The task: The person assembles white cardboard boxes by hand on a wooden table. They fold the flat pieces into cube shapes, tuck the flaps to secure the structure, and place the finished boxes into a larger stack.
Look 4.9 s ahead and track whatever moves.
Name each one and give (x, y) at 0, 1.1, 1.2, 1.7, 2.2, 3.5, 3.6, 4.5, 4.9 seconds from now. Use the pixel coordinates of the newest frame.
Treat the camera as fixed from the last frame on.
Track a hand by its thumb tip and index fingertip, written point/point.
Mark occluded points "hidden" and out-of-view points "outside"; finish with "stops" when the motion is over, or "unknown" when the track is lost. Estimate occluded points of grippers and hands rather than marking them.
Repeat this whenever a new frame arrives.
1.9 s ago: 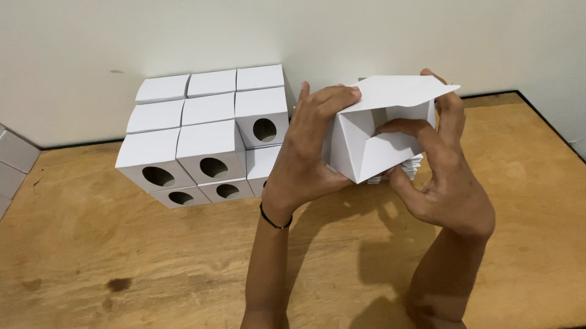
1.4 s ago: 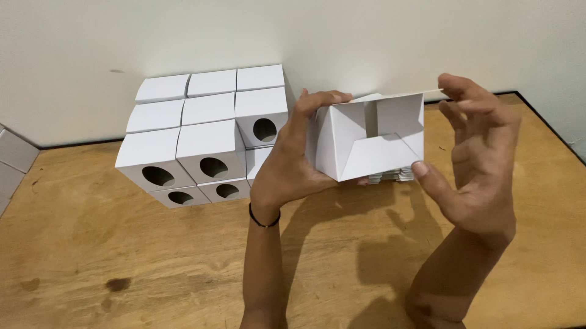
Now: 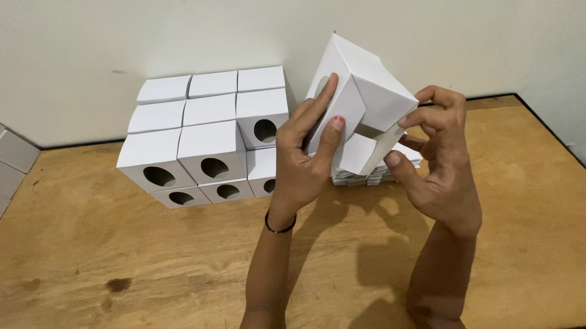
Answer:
white cardboard box with round window: (361, 104) (364, 110) (366, 111) (363, 116) (366, 114) (377, 105) (374, 104) (355, 88) (334, 79)
left hand: (338, 120)/(331, 78) (353, 125)/(351, 91) (354, 122)/(350, 90) (347, 118)/(347, 90) (351, 119)/(349, 91) (378, 140)/(337, 75) (381, 137)/(352, 74) (369, 125)/(331, 93) (352, 121)/(310, 90)
right hand: (388, 151)/(405, 123) (380, 140)/(397, 151) (381, 138)/(397, 141) (370, 135)/(382, 121) (369, 125)/(387, 117) (389, 133)/(409, 72) (407, 131)/(426, 65) (397, 125)/(416, 70) (388, 117)/(387, 82)

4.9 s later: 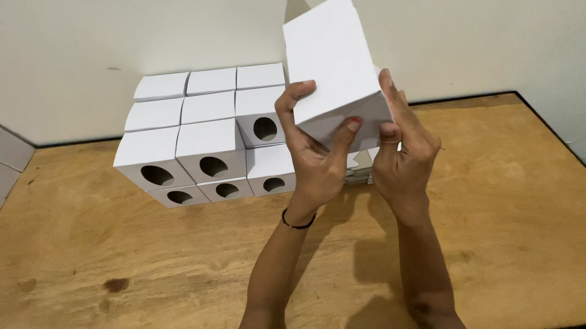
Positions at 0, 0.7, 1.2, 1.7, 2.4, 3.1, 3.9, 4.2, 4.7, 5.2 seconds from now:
white cardboard box with round window: (337, 77) (329, 78) (337, 77) (394, 90) (387, 87) (430, 112) (375, 143) (370, 135) (363, 143) (361, 145)
left hand: (355, 120)/(313, 88) (341, 112)/(291, 82) (352, 119)/(303, 82) (393, 144)/(372, 104) (394, 150)/(350, 77) (407, 225)/(373, 113) (372, 185)/(321, 66) (375, 176)/(314, 63) (366, 174)/(306, 61) (368, 180)/(312, 64)
right hand: (391, 116)/(391, 80) (389, 126)/(396, 72) (421, 119)/(392, 78) (443, 134)/(463, 60) (487, 139)/(434, 90) (471, 128)/(447, 74) (391, 162)/(391, 134) (399, 148)/(406, 156) (379, 158)/(375, 135) (389, 151)/(387, 164)

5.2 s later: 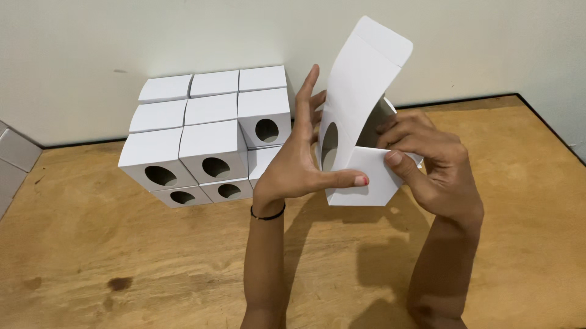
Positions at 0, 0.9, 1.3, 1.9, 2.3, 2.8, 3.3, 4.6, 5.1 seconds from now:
white cardboard box with round window: (361, 146) (362, 146) (361, 141) (357, 138) (352, 137) (347, 143) (347, 160) (354, 169) (355, 173)
left hand: (366, 180)/(313, 67) (373, 176)/(323, 70) (373, 166)/(322, 69) (365, 164)/(313, 67) (359, 159)/(305, 65) (347, 166)/(302, 67) (330, 180)/(327, 84) (329, 173)/(360, 121) (336, 184)/(366, 128)
right hand: (388, 152)/(386, 165) (376, 156)/(382, 158) (382, 145)/(390, 152) (386, 140)/(395, 150) (385, 138)/(391, 149) (384, 154)/(383, 151) (401, 141)/(408, 117) (379, 138)/(385, 127) (370, 136)/(377, 116)

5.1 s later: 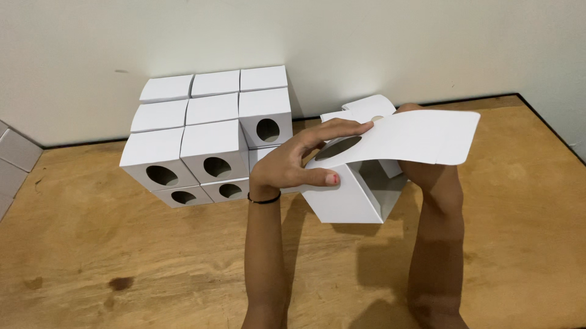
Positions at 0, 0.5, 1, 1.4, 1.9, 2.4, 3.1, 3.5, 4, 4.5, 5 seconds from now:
white cardboard box with round window: (357, 172) (354, 175) (352, 171) (348, 165) (348, 160) (348, 154) (350, 154) (349, 152) (352, 164) (367, 159) (367, 142)
left hand: (338, 183)/(368, 127) (331, 180)/(366, 127) (332, 181)/(360, 125) (327, 174)/(351, 116) (324, 168)/(346, 108) (327, 171)/(338, 102) (339, 181)/(342, 106) (334, 173)/(341, 104) (299, 136)/(333, 144) (317, 135)/(334, 129) (311, 101)/(342, 83)
right hand: (372, 135)/(378, 115) (378, 144)/(384, 118) (391, 148)/(397, 116) (388, 143)/(394, 123) (392, 131)/(410, 144) (395, 131)/(414, 143) (393, 132)/(398, 133) (396, 131)/(391, 128) (409, 186)/(395, 100) (397, 181)/(402, 126) (382, 167)/(398, 132)

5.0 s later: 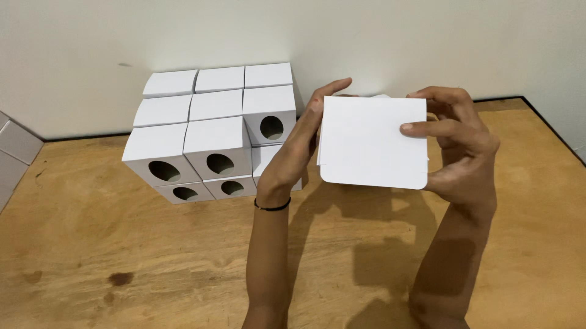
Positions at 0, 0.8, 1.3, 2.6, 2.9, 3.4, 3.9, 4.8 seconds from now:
white cardboard box with round window: (374, 141) (382, 133) (383, 126) (385, 126) (387, 127) (383, 127) (382, 127) (374, 128)
left hand: (319, 98)/(350, 81) (349, 133)/(356, 107) (349, 134)/(361, 106) (381, 152)/(382, 146) (380, 152)/(378, 153) (351, 152)/(360, 154) (353, 158)/(355, 150) (350, 140)/(349, 150)
right hand: (388, 166)/(406, 131) (434, 138)/(423, 79) (422, 139)/(426, 125) (389, 149)/(395, 141) (411, 148)/(414, 152) (443, 161)/(424, 151) (460, 142)/(434, 144) (396, 141)/(404, 143)

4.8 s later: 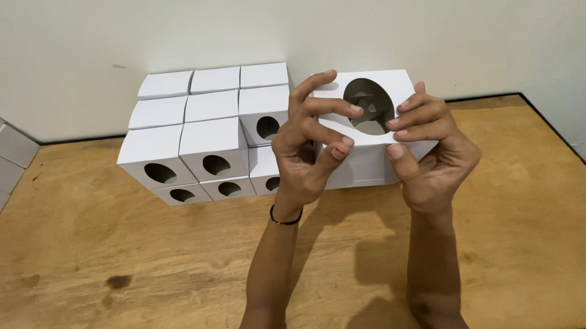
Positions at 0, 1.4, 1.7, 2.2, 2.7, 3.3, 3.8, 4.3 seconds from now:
white cardboard box with round window: (370, 128) (370, 132) (368, 136) (387, 134) (377, 128) (368, 139) (373, 143) (380, 145)
left hand: (345, 141)/(344, 150) (334, 129)/(337, 133) (364, 134)/(362, 136) (360, 154)/(357, 78) (363, 158)/(363, 107) (358, 124)/(359, 98) (341, 135)/(361, 96) (363, 121)/(368, 116)
right hand: (393, 141)/(401, 142) (438, 128)/(410, 131) (432, 129)/(407, 131) (462, 89)/(432, 94) (424, 137)/(432, 68) (392, 135)/(388, 115) (391, 131)/(393, 117) (384, 128)/(394, 120)

